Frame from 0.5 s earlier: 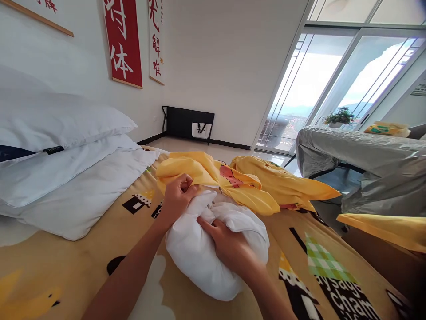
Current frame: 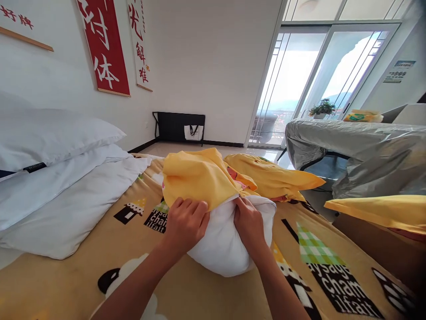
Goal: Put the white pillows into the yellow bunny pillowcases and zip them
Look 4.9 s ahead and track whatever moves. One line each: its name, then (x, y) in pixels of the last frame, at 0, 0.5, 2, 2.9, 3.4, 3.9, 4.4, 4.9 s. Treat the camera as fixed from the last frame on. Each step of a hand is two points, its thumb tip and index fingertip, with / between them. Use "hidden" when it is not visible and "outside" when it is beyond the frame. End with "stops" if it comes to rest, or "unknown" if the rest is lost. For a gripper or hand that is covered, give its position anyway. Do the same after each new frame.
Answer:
white pillow: (228, 236) (224, 228) (205, 253) (191, 254) (176, 261) (190, 241) (185, 243) (179, 246)
yellow bunny pillowcase: (200, 178) (198, 177) (186, 191) (175, 194) (182, 204) (170, 189) (183, 194) (227, 157)
left hand: (202, 208)/(202, 215) (184, 202)/(189, 207) (193, 211)/(199, 195) (188, 203)/(190, 204) (207, 240)/(216, 241) (177, 201)/(182, 196) (220, 244)/(227, 235) unknown
right hand: (240, 205)/(230, 200) (237, 204)/(230, 194) (247, 236)/(244, 200) (204, 237)/(196, 216) (209, 228)/(204, 235) (180, 294)/(201, 236) unknown

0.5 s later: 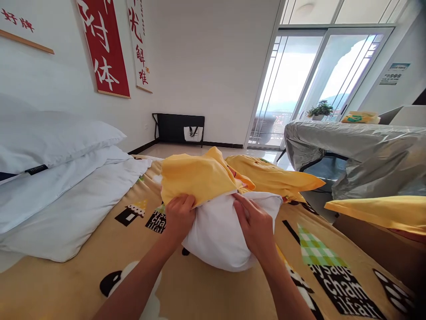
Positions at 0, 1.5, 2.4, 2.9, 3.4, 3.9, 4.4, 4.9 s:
white pillow: (226, 229) (208, 254) (195, 255) (178, 263) (193, 242) (189, 244) (183, 247) (243, 232)
yellow bunny pillowcase: (200, 178) (189, 192) (177, 196) (185, 205) (173, 191) (186, 195) (234, 159) (290, 136)
left hand: (186, 203)/(191, 208) (196, 212)/(202, 196) (190, 204)/(192, 205) (210, 241)/(218, 242) (179, 202)/(184, 197) (225, 245)/(230, 236) unknown
right hand: (239, 205)/(232, 195) (250, 237)/(246, 201) (207, 238)/(199, 217) (211, 229)/(206, 236) (184, 296)/(204, 237) unknown

